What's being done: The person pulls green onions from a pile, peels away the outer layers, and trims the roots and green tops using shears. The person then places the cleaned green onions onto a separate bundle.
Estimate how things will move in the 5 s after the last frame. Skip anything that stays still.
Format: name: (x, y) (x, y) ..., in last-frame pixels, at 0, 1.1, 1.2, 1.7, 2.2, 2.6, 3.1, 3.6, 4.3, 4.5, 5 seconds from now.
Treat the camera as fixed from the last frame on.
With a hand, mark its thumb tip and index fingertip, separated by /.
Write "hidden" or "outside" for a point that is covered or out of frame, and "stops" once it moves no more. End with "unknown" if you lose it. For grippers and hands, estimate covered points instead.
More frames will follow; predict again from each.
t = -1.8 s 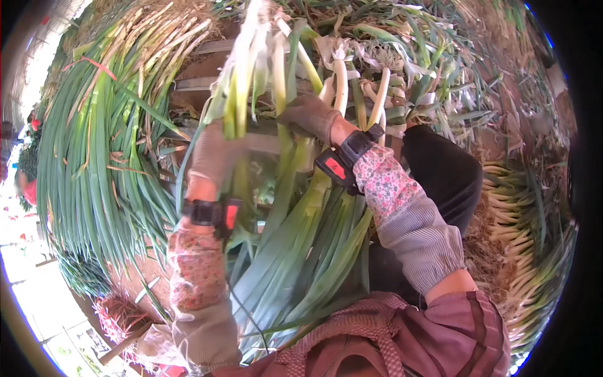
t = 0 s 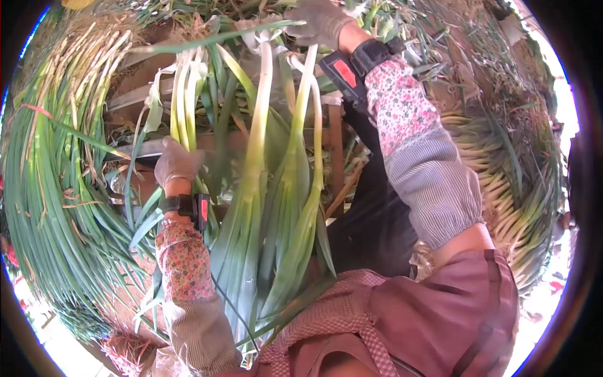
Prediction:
bunch of green onions: (186, 141) (199, 138) (200, 139) (200, 139) (123, 165) (146, 173) (119, 168) (160, 122) hidden outside (249, 344)
bunch of thick green onions: (278, 188) (278, 188) (278, 182) (266, 164) (255, 166) (215, 157) (210, 154) (197, 140) hidden hidden hidden
loose green onion leaf: (217, 40) (227, 22) (227, 22) (227, 22) (146, 64) (161, 95) (147, 81) (155, 67) outside (252, 276) (297, 328)
left hand: (202, 154)/(171, 145) (219, 142)/(195, 145) (220, 143)/(196, 147) (217, 152)/(193, 146) (140, 163)/(134, 159) (159, 172)/(152, 169) (131, 167)/(121, 160) (153, 133)/(140, 122) unknown
right hand: (296, 31)/(285, 16) (310, 108)/(309, 111) (299, 101)/(297, 102) (255, 98)/(276, 95) (250, 48)/(252, 44) (180, 84)/(188, 78) (183, 73)/(187, 73) (158, 58)/(164, 57) unknown

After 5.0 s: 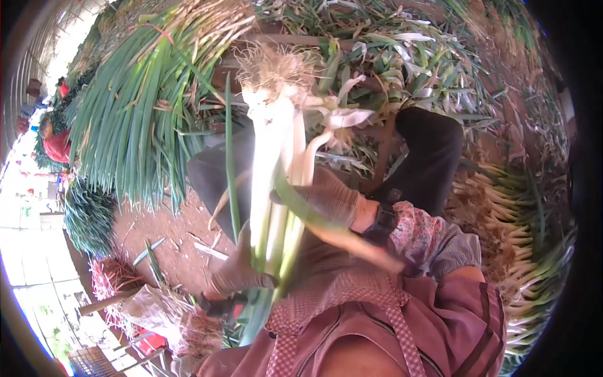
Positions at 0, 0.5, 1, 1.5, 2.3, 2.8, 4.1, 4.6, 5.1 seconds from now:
bunch of green onions: (273, 226) (281, 210) (287, 204) (283, 206) (295, 210) (289, 211) (274, 203) (243, 217) (248, 227)
loose green onion leaf: (320, 224) (339, 163) (374, 28) hidden hidden hidden hidden hidden hidden
left hand: (278, 288)/(256, 213) (277, 267)/(254, 208) (282, 264)/(256, 208) (284, 263)/(258, 207) (291, 266)/(259, 209) (290, 265)/(261, 212) (296, 261)/(249, 201) (267, 256)/(236, 219) (269, 260)/(238, 223)
right hand: (279, 194)/(275, 182) (294, 137)/(303, 122) (364, 36)/(376, 36) (288, 127)/(305, 99) (313, 100)/(315, 95) (368, 155)/(367, 150) (265, 166)/(278, 130) (240, 195)/(256, 152) (270, 160)/(267, 138)

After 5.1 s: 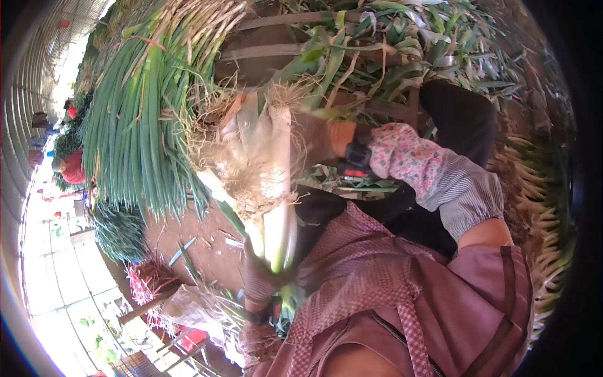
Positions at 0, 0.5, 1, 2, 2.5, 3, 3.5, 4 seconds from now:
bunch of green onions: (271, 236) (269, 233) (291, 224) (281, 229) (283, 196) (284, 195) (253, 204) (275, 213)
left hand: (295, 268)/(261, 233) (293, 258)/(255, 226) (304, 264)/(259, 228) (307, 263)/(261, 216) (302, 234)/(261, 195) (301, 235)/(273, 194) (275, 243)/(257, 190) (286, 257)/(277, 207)
right hand: (285, 163)/(280, 137) (366, 14)/(371, 1) (310, 124)/(307, 98) (310, 104)/(295, 89) (369, 58)/(365, 41) (333, 30)/(334, 23) (273, 144)/(278, 101) (378, 8)/outside

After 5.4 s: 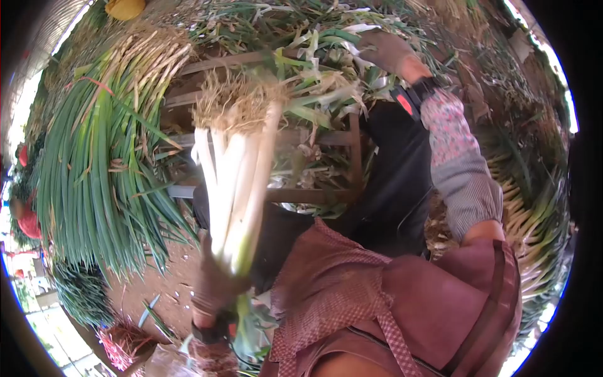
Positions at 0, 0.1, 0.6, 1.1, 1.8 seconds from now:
bunch of green onions: (233, 236) (230, 223) (256, 212) (248, 216) (353, 141)
left hand: (253, 281)/(214, 230) (246, 264)/(202, 217) (258, 246)/(225, 203) (248, 249)/(224, 195) (363, 159)/(377, 120)
right hand: (363, 51)/(361, 43) (363, 56)/(360, 45) (321, 88)/(319, 74) (298, 171)/(259, 146) (434, 167)/(427, 123)

